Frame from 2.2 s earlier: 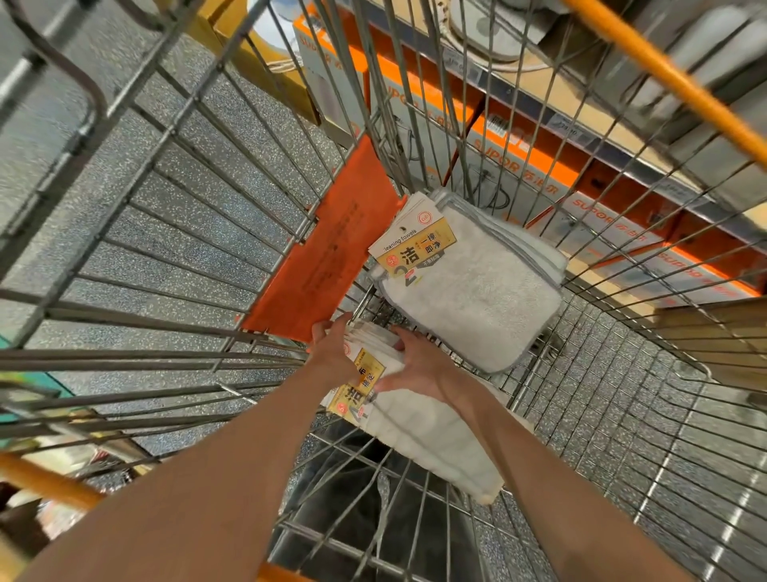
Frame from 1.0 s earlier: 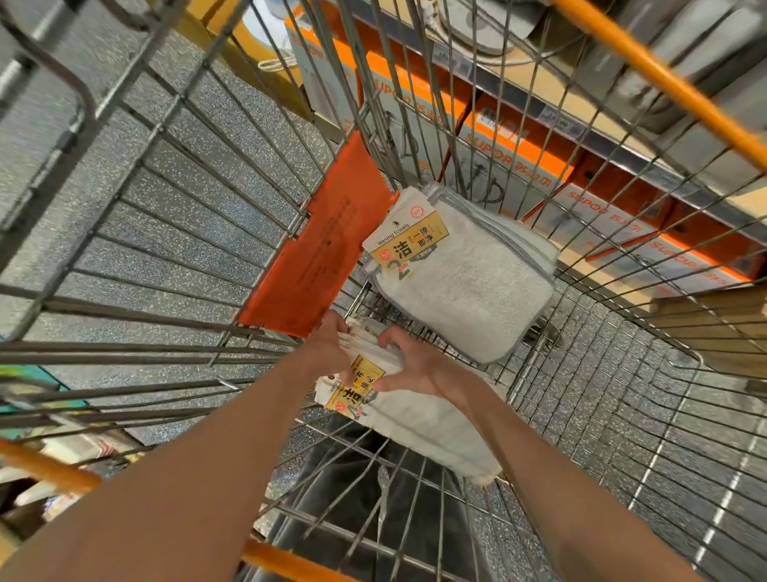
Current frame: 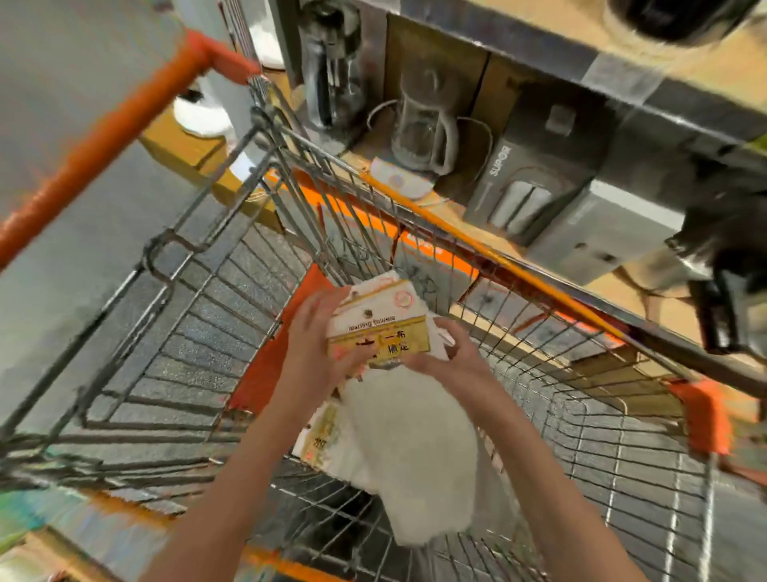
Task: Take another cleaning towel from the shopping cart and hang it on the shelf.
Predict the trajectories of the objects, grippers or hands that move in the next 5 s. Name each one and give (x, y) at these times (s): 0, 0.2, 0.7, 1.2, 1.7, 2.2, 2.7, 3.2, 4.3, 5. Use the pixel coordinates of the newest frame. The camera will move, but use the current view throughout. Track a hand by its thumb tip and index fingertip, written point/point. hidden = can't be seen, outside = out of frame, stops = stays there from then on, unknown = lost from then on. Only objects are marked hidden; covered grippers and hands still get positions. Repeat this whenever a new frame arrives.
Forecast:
white cleaning towel pack: (407, 420) (428, 412) (445, 445) (501, 547) outside hidden hidden hidden hidden hidden
left hand: (373, 347)/(351, 290) (392, 344)/(378, 292) (414, 370)/(408, 315) (438, 483)/(378, 383) outside unknown
right hand: (400, 360)/(420, 329) (428, 346)/(446, 312) (457, 352)/(459, 322) (458, 385)/(437, 335) outside/(56, 551) outside unknown

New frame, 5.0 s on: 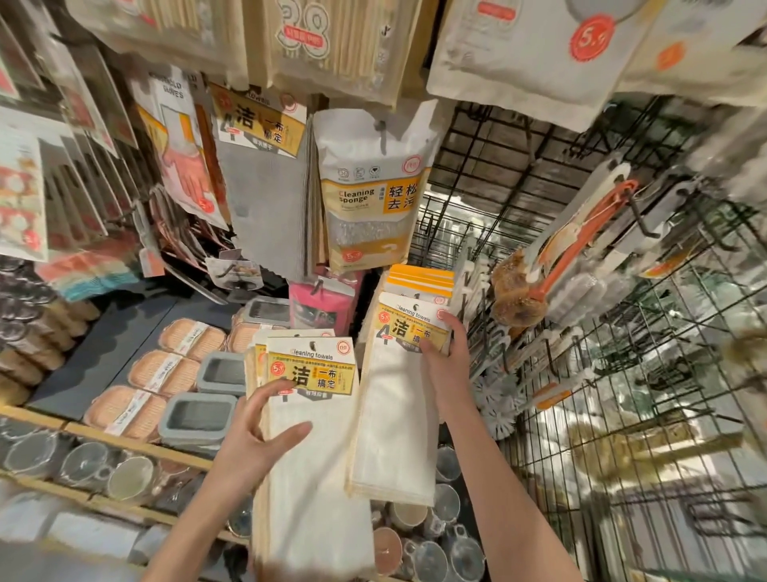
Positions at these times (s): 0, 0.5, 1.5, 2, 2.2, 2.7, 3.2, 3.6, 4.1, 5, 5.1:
white cleaning towel pack: (399, 402) (406, 393) (399, 344) stops
white cleaning towel pack: (314, 462) (317, 459) (317, 474) (323, 486) (328, 495) (321, 521) (322, 523) (345, 510) (396, 432) (404, 400) (403, 388)
white cleaning towel pack: hidden hidden hidden hidden hidden hidden hidden (292, 475) (310, 456) (299, 457) (302, 456)
left hand: (311, 424)/(296, 384) (308, 433)/(295, 390) (303, 432)/(290, 392) (305, 431)/(300, 388) (312, 432)/(307, 387) (318, 434)/(284, 365) (322, 430)/(281, 365) (317, 417)/(279, 362) (303, 420)/(279, 361) (291, 428)/(268, 367) (290, 429)/(265, 368)
right hand: (422, 344)/(435, 315) (424, 344)/(431, 321) (413, 331)/(421, 308) (378, 353)/(391, 323) (344, 392)/(366, 350) (348, 401)/(376, 349) (354, 399)/(366, 357) (376, 394)/(382, 354) (421, 361)/(432, 332) (421, 353)/(423, 334) (424, 351)/(423, 330)

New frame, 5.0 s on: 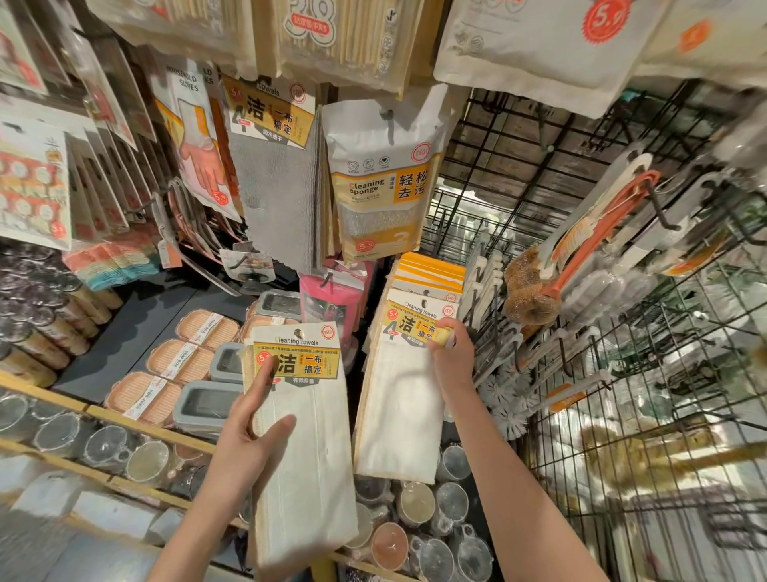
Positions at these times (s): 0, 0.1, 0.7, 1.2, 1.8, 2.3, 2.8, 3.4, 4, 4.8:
white cleaning towel pack: (403, 389) (403, 377) (402, 342) (387, 324) (387, 324) (387, 324) (387, 324) (387, 324) hidden hidden
white cleaning towel pack: (302, 444) (304, 443) (313, 445) (322, 448) (319, 449) (324, 448) (375, 420) (402, 394) (403, 386) (405, 343)
white cleaning towel pack: hidden hidden hidden hidden hidden (269, 427) (298, 435) (301, 422) (305, 424) (315, 427)
left hand: (295, 416)/(273, 354) (294, 417)/(271, 355) (299, 414)/(273, 353) (307, 414)/(264, 351) (312, 416)/(273, 357) (313, 412)/(276, 355) (298, 403)/(285, 349) (286, 399)/(271, 343) (285, 396)/(267, 340) (294, 398)/(274, 341)
right hand: (429, 347)/(431, 328) (432, 346)/(431, 324) (420, 339)/(430, 312) (369, 357)/(381, 323) (340, 387)/(352, 348) (354, 393)/(356, 352) (405, 363)/(409, 334) (434, 355)/(435, 330) (431, 349)/(432, 326) (423, 325)/(431, 306)

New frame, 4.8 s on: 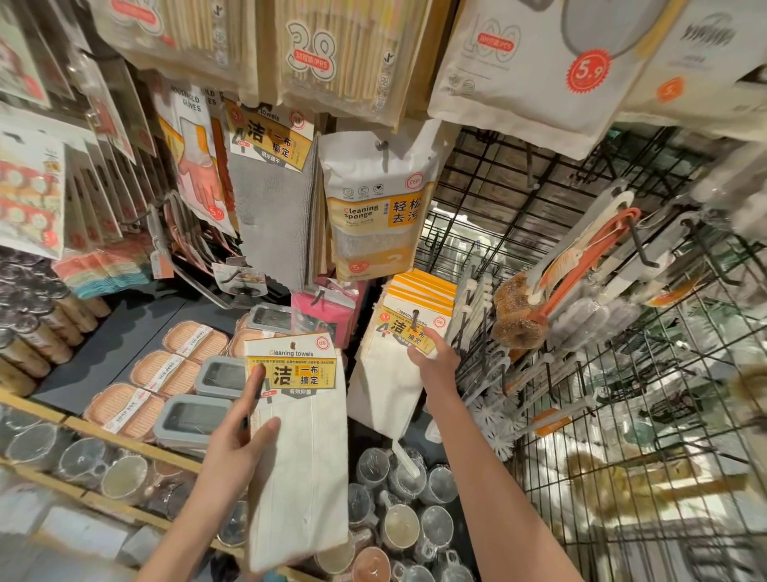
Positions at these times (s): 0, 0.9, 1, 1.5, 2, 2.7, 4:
white cleaning towel pack: (393, 364) (406, 339) (406, 339) (406, 339) (406, 339) hidden hidden
white cleaning towel pack: (298, 449) (344, 464) (353, 458) (395, 412) (393, 407) (391, 372) (389, 386)
left hand: (279, 419)/(261, 360) (324, 424)/(320, 369) (334, 422)/(332, 368) (377, 379)/(382, 330) (378, 378)/(386, 331) (389, 364)/(394, 324) (227, 497)/(200, 443)
right hand: (412, 347)/(420, 327) (375, 405)/(381, 368) (384, 404)/(384, 374) (426, 371)/(430, 345) (427, 374)/(428, 348) (417, 362)/(421, 338) (284, 457)/(299, 404)

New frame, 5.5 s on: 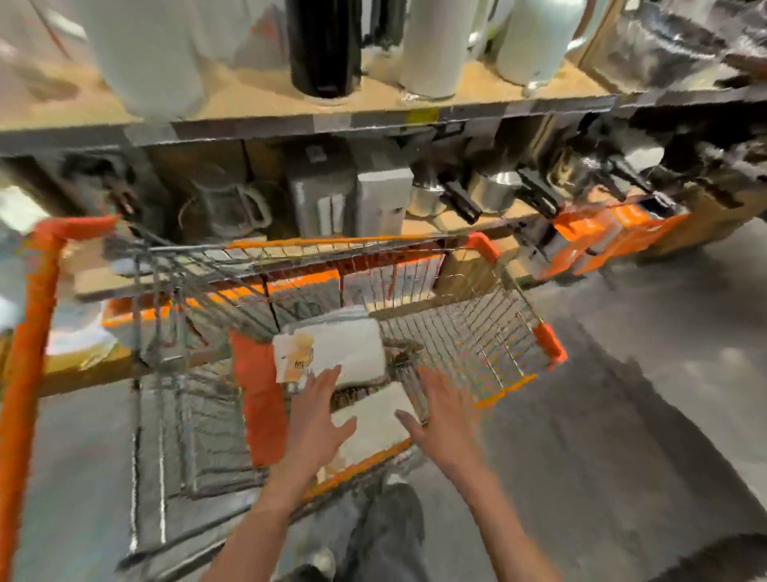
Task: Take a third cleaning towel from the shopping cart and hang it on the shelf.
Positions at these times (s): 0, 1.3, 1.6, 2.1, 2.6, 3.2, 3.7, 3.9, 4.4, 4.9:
white cleaning towel pack: (369, 426) (366, 427) (365, 431) (369, 428) (361, 404) (324, 339) (323, 304) (318, 310) (308, 441) outside
left hand: (355, 413)/(336, 363) (324, 430)/(297, 398) (326, 439)/(296, 409) (327, 438)/(299, 404) (323, 386)/(294, 356) (280, 321)/(244, 289) (279, 290)/(233, 253) (285, 292)/(223, 257) (255, 469)/(165, 488) outside
right hand: (396, 408)/(422, 362) (334, 437)/(324, 408) (334, 442)/(324, 409) (338, 447)/(326, 425) (318, 398)/(312, 375) (290, 306)/(281, 281) (288, 258)/(274, 245) (278, 266)/(263, 251) (238, 415)/(206, 377) outside

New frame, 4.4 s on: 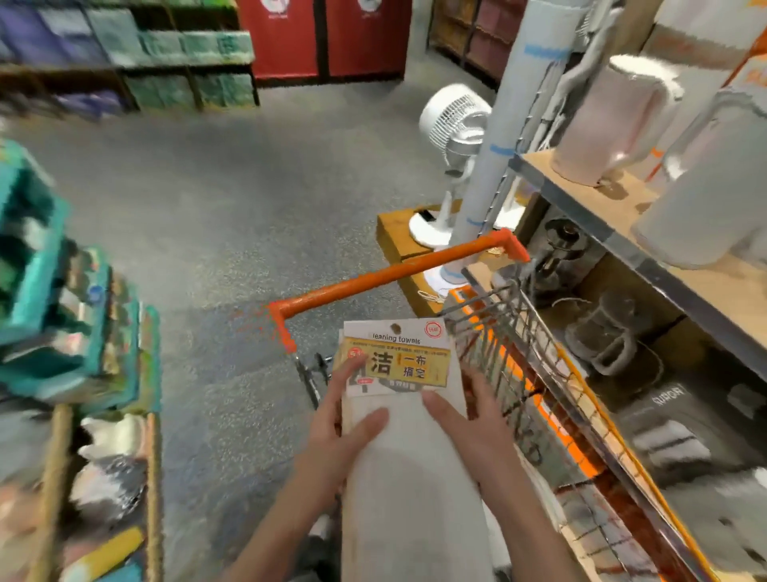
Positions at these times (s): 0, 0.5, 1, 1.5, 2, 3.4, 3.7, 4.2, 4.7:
white cleaning towel pack: (411, 462) (168, 424) outside outside outside outside outside outside outside
left hand: (388, 417)/(373, 359) (115, 381)/(89, 331) outside outside outside outside outside outside outside
right hand: (422, 394)/(444, 362) (182, 350)/(208, 301) outside outside outside outside outside outside outside

